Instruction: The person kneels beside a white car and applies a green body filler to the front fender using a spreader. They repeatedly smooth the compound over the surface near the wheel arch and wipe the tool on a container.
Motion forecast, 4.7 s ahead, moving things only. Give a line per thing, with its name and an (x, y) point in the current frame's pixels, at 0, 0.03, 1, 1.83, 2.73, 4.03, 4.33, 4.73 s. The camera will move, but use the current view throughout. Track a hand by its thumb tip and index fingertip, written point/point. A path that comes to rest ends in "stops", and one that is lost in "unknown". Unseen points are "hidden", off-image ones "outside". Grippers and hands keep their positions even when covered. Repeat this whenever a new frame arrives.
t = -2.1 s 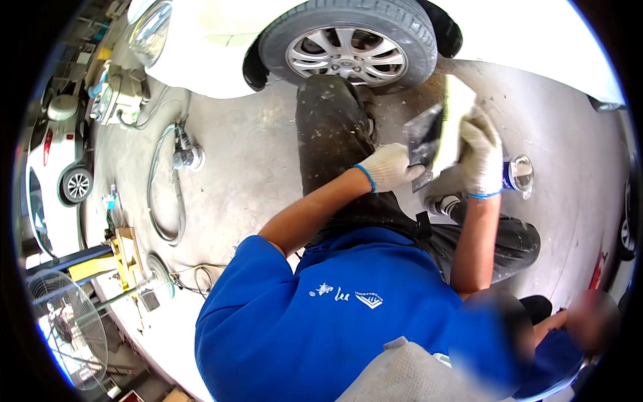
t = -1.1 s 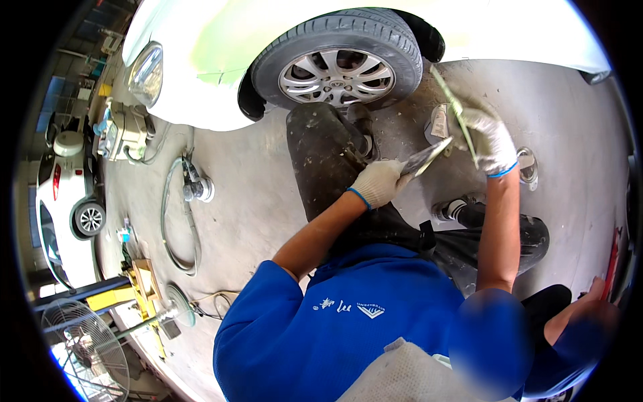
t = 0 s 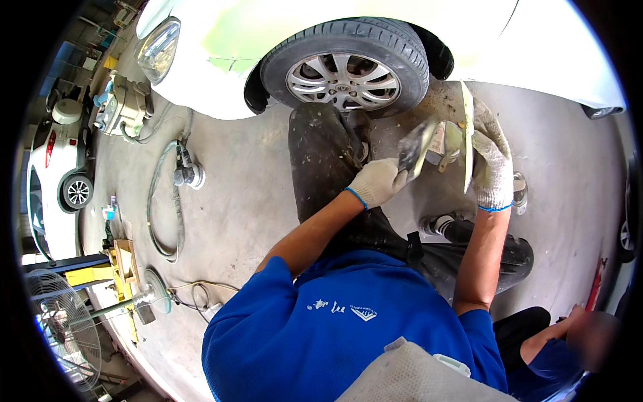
long metal scraper blade: (416, 148) (411, 145) (390, 126) (385, 128) (404, 147) (370, 123) (384, 119) (406, 118)
small green-coated filler spreader: (468, 136) (466, 135) (444, 129) (448, 147) (484, 138) (513, 162) (512, 164) (505, 155)
left hand: (405, 174)/(396, 173) (404, 173)/(395, 172) (402, 157)/(397, 156) (399, 166)/(393, 167) (390, 166)/(383, 163) (370, 156)/(368, 157) (387, 125)/(377, 118) (402, 123)/(400, 122)
right hand: (471, 136)/(468, 110) (472, 137)/(468, 112) (453, 131)/(461, 107) (455, 153)/(462, 133) (492, 139)/(483, 112) (524, 163)/(519, 154) (525, 166)/(519, 157) (518, 157)/(513, 148)

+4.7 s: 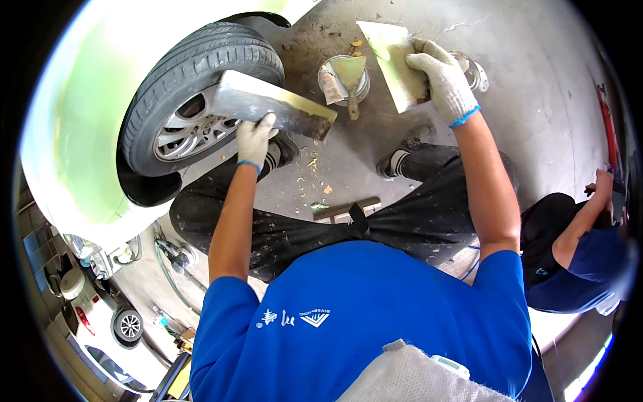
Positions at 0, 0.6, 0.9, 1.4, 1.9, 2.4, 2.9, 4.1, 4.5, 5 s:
long metal scraper blade: (272, 106) (202, 161) (216, 156) (243, 144) (274, 143) (267, 210) (267, 207) (280, 158) (293, 76) (309, 151)
small green-coated filler spreader: (396, 64) (327, 82) (348, 85) (336, 99) (327, 61) (291, 75) (282, 80) (331, 24) (259, 232) (382, 77)
left hand: (271, 115)/(271, 112) (224, 169)/(221, 154) (234, 169)/(237, 154) (261, 165)/(264, 155) (249, 147)/(263, 136) (276, 180)/(301, 196) (284, 166)/(302, 189) (305, 87)/(331, 123) (293, 104)/(314, 107) (298, 107)/(303, 97)
right hand: (411, 56)/(402, 46) (341, 83)/(343, 60) (356, 88)/(355, 66) (346, 102)/(340, 84) (306, 57)/(294, 31) (314, 65)/(309, 27) (303, 68)/(292, 30) (333, 22)/outside (292, 206)/(263, 178) (407, 81)/(401, 38)

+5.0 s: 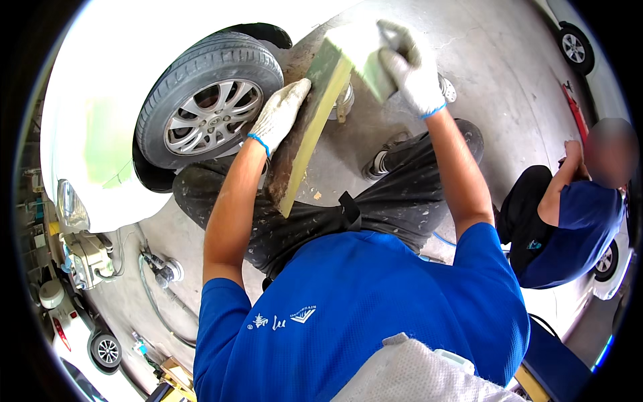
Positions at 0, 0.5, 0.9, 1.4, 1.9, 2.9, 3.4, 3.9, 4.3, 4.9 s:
long metal scraper blade: (308, 123) (277, 83) (296, 110) (279, 104) (281, 94) (279, 104) (296, 118) (284, 105) (283, 105) (285, 137)
small green-coated filler spreader: (364, 55) (339, 141) (360, 59) (311, 108) (335, 110) (365, 115) (308, 80) (376, 119) (318, 92) (296, 110)
left hand: (304, 81)/(304, 85) (259, 67)/(260, 72) (282, 102)/(276, 103) (265, 92)/(263, 94) (296, 119)/(296, 110) (291, 124)/(291, 116) (317, 144)/(318, 127) (288, 121)/(290, 113) (312, 134)/(311, 125) (283, 145)/(281, 134)
right hand: (380, 57)/(375, 30) (345, 145)/(339, 131) (357, 60)/(346, 53) (340, 108)/(324, 88) (345, 111)/(354, 96) (372, 116)/(380, 103) (323, 78)/(331, 56) (384, 120)/(391, 106) (341, 99)/(348, 79) (309, 108)/(303, 95)

